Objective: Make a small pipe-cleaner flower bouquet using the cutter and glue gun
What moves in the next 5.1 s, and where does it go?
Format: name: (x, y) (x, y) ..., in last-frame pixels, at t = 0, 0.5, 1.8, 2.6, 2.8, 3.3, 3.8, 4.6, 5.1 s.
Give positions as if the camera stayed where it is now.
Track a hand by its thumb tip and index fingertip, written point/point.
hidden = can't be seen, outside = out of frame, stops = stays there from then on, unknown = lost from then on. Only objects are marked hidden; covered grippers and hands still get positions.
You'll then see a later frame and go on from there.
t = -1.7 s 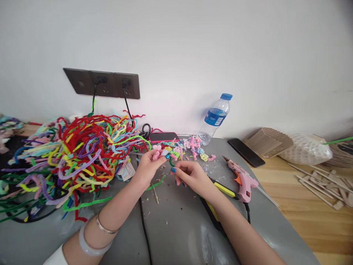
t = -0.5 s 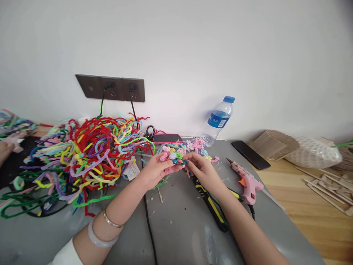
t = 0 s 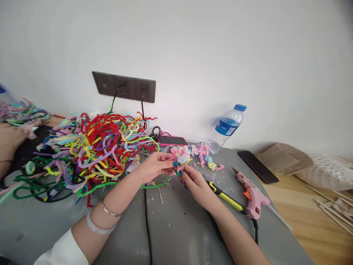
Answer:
pipe-cleaner flower bouquet with green stem: (181, 156) (180, 156) (180, 155) (183, 158) (184, 157) (183, 157) (184, 157) (174, 152) (175, 154)
black and yellow cutter: (217, 192) (217, 192) (217, 192) (217, 192) (217, 192) (217, 192) (217, 192) (217, 192) (206, 194)
left hand: (178, 164)/(176, 165) (178, 158)/(175, 157) (180, 160)/(179, 156) (184, 167)/(180, 160) (185, 166)/(181, 160) (188, 167)/(180, 166) (189, 171)/(183, 165) (166, 148)/(165, 146) (170, 158)/(168, 158)
right hand: (179, 169)/(178, 178) (183, 166)/(180, 171) (183, 166)/(181, 166) (186, 166)/(185, 168) (187, 164)/(185, 168) (187, 164)/(185, 167) (189, 164)/(185, 166) (213, 163)/(211, 162) (205, 196)/(209, 180)

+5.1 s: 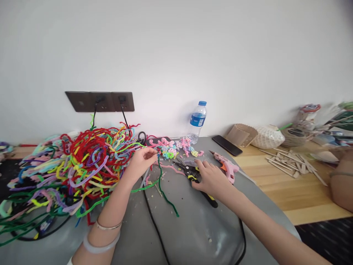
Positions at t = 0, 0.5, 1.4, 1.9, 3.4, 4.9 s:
black and yellow cutter: (194, 177) (220, 181) (203, 178) (192, 172) (200, 177) (198, 181)
left hand: (159, 156)/(158, 157) (158, 157)/(158, 157) (162, 161)/(162, 162) (162, 160)/(162, 163) (162, 153)/(162, 155) (168, 153)/(165, 156)
right hand: (195, 180)/(196, 167) (217, 181)/(213, 167) (205, 187)/(209, 184) (197, 181)/(199, 177) (204, 186)/(207, 182) (167, 154)/(168, 156)

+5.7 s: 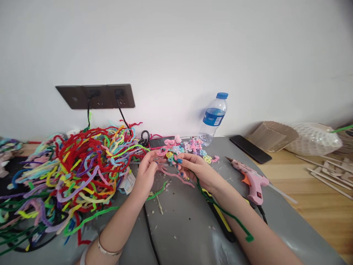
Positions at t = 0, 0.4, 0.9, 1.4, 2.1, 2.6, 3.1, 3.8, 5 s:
pipe-cleaner flower bouquet with green stem: (174, 155) (170, 159) (168, 159) (168, 159) (167, 160) (166, 158) (166, 158) (168, 158) (171, 158)
left hand: (161, 160)/(161, 153) (172, 163)/(168, 163) (172, 164)/(166, 166) (172, 166)/(168, 166) (172, 164)/(168, 165) (168, 159)/(168, 160) (172, 168)/(164, 169) (169, 165)/(166, 167) (174, 168)/(171, 167)
right hand: (177, 161)/(177, 162) (171, 172)/(173, 173) (174, 171)/(174, 172) (173, 169)/(175, 172) (174, 167)/(176, 170) (175, 163)/(174, 165) (176, 163)/(175, 165) (175, 167)/(174, 169) (173, 166)/(176, 167)

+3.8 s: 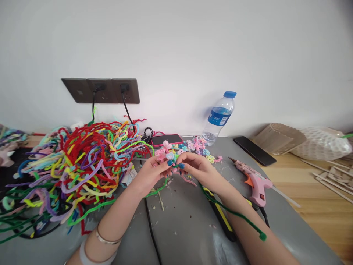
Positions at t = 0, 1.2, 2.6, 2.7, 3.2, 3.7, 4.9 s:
left hand: (173, 161)/(170, 164) (178, 166)/(174, 164) (174, 163)/(170, 165) (174, 163)/(171, 164) (175, 160)/(171, 163) (177, 166)/(171, 161) (171, 157)/(168, 157)

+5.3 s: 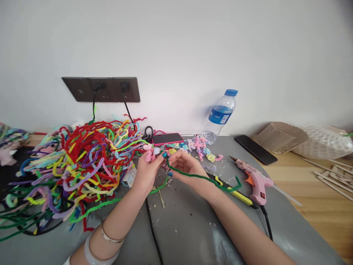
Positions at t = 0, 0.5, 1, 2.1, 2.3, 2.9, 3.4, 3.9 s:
left hand: (167, 152)/(164, 152) (170, 155)/(167, 153) (172, 155)/(168, 154) (177, 158)/(172, 157) (176, 158)/(171, 156) (174, 162)/(166, 162) (177, 162)/(168, 161) (175, 158)/(167, 160)
right hand: (169, 170)/(171, 163) (174, 164)/(173, 165) (175, 166)/(173, 169) (181, 158)/(184, 161) (180, 157)/(182, 159) (178, 163)/(176, 162) (179, 158)/(180, 159) (177, 157)/(179, 162)

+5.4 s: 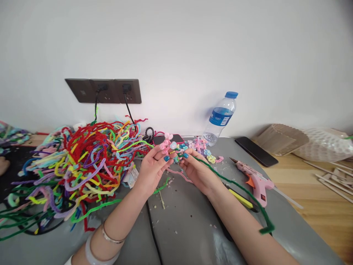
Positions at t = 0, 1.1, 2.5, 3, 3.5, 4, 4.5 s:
pipe-cleaner flower bouquet with green stem: (176, 149) (173, 156) (175, 155) stops
left hand: (171, 155)/(166, 147) (169, 161)/(170, 159) (173, 164)/(175, 163) (175, 166)/(178, 167) (173, 165)/(175, 167) (169, 157)/(169, 162) (173, 161)/(174, 162)
right hand: (183, 153)/(185, 156) (179, 159)/(180, 158) (179, 158)/(178, 160) (179, 158)/(179, 155) (180, 159)/(179, 158) (181, 164)/(180, 166) (186, 155)/(185, 154)

